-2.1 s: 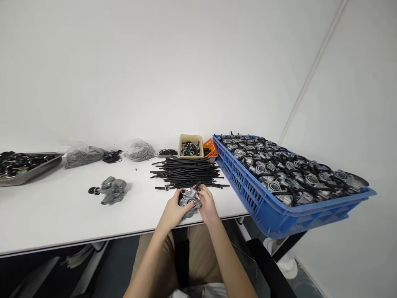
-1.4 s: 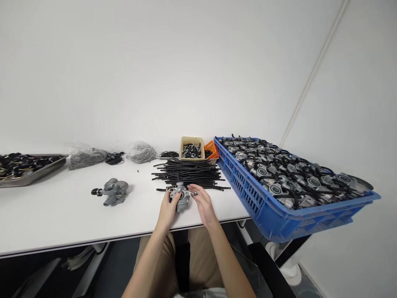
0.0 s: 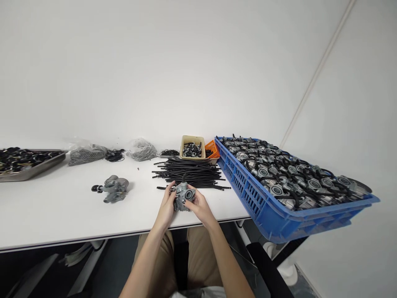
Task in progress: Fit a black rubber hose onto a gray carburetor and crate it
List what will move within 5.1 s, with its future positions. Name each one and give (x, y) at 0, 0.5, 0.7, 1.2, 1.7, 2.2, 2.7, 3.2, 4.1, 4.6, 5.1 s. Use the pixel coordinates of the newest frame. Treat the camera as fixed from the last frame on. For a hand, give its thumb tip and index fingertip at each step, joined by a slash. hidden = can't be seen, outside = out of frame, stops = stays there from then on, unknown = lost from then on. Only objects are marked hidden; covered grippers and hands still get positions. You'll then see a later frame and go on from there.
gray carburetor: (183, 197) (185, 199) (186, 200) (167, 195) (168, 196) (171, 196) stops
black rubber hose: hidden hidden hidden hidden (196, 167) (200, 192) (205, 189) (194, 184) (200, 190) (203, 190) (208, 189)
left hand: (176, 189)/(175, 182) (176, 187)/(176, 181) (177, 190)/(182, 183) (156, 187)/(167, 184) (159, 187)/(168, 185) (163, 187)/(167, 185) (164, 188)/(167, 186) (165, 188)/(167, 186) (167, 187)/(169, 185) (166, 188)/(173, 186) (166, 188)/(173, 187)
right hand: (183, 202)/(185, 185) (184, 204)/(186, 188) (187, 206)/(189, 189) (193, 176)/(191, 171) (206, 165)/(204, 165) (200, 179)/(206, 169) (207, 189)/(201, 186) (182, 196)/(182, 195) (199, 185)/(196, 190) (203, 185)/(199, 190) (185, 198)/(186, 199)

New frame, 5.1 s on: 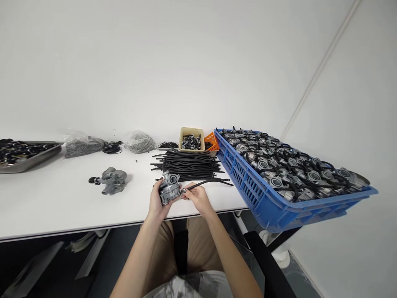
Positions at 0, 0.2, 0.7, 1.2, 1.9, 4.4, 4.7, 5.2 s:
black rubber hose: (207, 181) (205, 181) (210, 188) (210, 192) (187, 169) (159, 178) (170, 180) (172, 184)
left hand: (164, 181)/(171, 179) (165, 181)/(171, 179) (161, 181)/(163, 179) stops
right hand: (184, 190)/(184, 191) (184, 190)/(185, 192) (181, 194)/(184, 196) (180, 193)/(183, 196) (181, 191)/(187, 176) (178, 203)/(181, 178) (182, 191)/(187, 177) (180, 195)/(180, 193)

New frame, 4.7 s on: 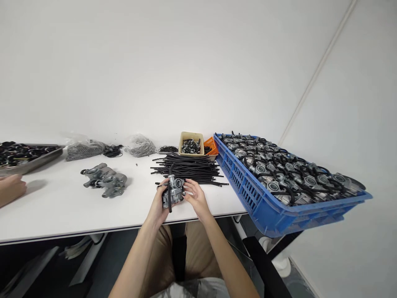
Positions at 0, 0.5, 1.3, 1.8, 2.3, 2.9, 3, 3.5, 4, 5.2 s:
gray carburetor: (174, 191) (169, 189) (172, 189) (172, 189) (173, 191) (174, 191) (174, 191) (173, 198) (173, 197) (230, 131)
black rubber hose: (170, 184) (172, 188) (177, 188) (177, 189) (178, 191) (176, 189) (176, 189) (174, 203) (174, 203) (226, 126)
right hand: (182, 194)/(186, 181) (180, 198)/(180, 197) (184, 195)/(184, 195) (184, 195)/(184, 194) (189, 193)/(186, 191) (179, 194)/(182, 185) (180, 194)/(182, 185) (180, 180)/(177, 175) (178, 176)/(177, 173) (232, 131)/(234, 125)

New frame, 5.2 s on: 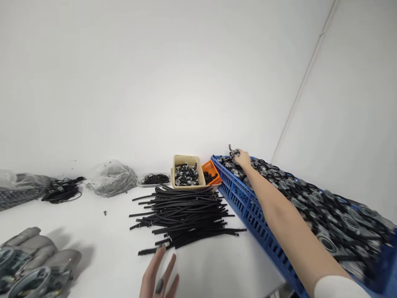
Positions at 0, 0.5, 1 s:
right hand: (236, 154)/(236, 147) (235, 152)/(239, 148) (157, 167)/(154, 157)

